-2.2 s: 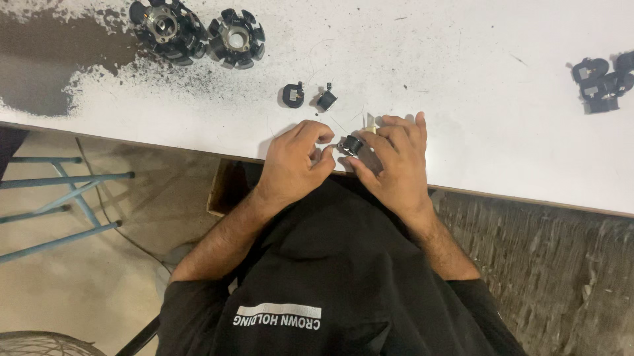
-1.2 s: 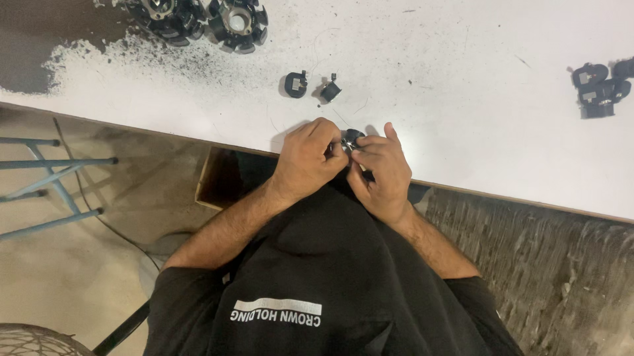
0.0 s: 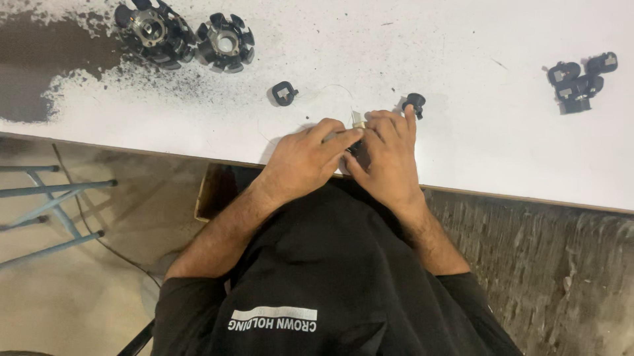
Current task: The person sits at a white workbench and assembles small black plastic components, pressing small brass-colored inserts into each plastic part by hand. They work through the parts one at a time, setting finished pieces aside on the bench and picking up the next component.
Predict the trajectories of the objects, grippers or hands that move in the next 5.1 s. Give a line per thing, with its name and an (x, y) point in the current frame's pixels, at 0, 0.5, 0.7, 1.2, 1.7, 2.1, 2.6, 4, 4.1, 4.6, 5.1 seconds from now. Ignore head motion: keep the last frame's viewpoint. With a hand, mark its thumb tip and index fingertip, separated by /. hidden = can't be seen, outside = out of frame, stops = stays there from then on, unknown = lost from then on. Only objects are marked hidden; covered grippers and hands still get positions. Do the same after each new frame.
small metal blade with taped grip: (358, 123) (362, 124) (363, 124) (364, 124) (365, 125) (364, 126) (365, 127) (368, 121) (370, 121) (356, 162) (352, 158)
left hand: (339, 153)/(356, 133) (339, 153)/(353, 136) (335, 147)/(343, 130) (336, 154)/(348, 135) (329, 158)/(326, 148) (343, 154)/(344, 144) (336, 161)/(332, 146) (320, 145)/(317, 139) (323, 146)/(320, 136) (335, 149)/(335, 142) (337, 151)/(337, 146)
right hand: (347, 156)/(355, 133) (352, 159)/(360, 135) (353, 161)/(357, 134) (348, 159)/(357, 136) (345, 157)/(358, 135) (348, 159)/(358, 137) (346, 159)/(359, 139) (348, 154)/(362, 133) (352, 153)/(363, 134) (354, 164)/(361, 157) (352, 162)/(358, 156)

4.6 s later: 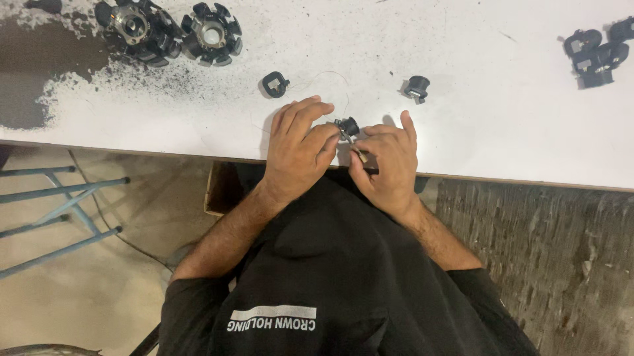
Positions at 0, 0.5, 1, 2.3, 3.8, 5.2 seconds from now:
small black plastic bobbin with metal tab: (417, 87) (417, 87) (417, 87) (417, 87) (417, 87) (429, 94)
small metal blade with taped grip: (357, 150) (352, 146) (354, 149) (351, 148) (370, 138) (430, 61)
left hand: (335, 138)/(333, 131) (337, 140)/(336, 135) (335, 134)/(334, 129) (336, 138)/(335, 132) (331, 139)/(325, 134) (316, 139)/(315, 134)
right hand: (355, 153)/(361, 145) (352, 151)/(357, 144) (352, 149)/(356, 143) (353, 155)/(357, 153) (378, 151)/(371, 150) (415, 104)/(428, 82)

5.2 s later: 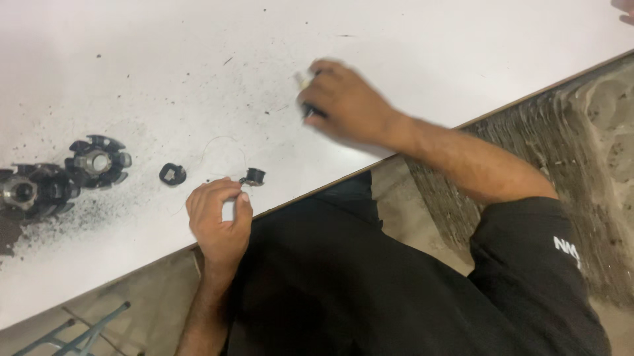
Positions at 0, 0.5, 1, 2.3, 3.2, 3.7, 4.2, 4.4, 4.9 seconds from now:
small black plastic bobbin with metal tab: (255, 176) (254, 177) (257, 177) (270, 180) (267, 181) (267, 184) (270, 180) (269, 180) (274, 179)
small metal blade with taped grip: (301, 82) (357, 46) (427, 0) (272, 159) (271, 161) (272, 161) (275, 156) (294, 162) (286, 187)
left hand: (243, 194)/(238, 192) (241, 197)/(237, 193) (244, 195)/(239, 192) (261, 186)/(254, 185) (258, 191)/(256, 192) (255, 187)/(251, 185) (251, 194)/(244, 192) (254, 191)/(246, 182) (260, 187)/(254, 187)

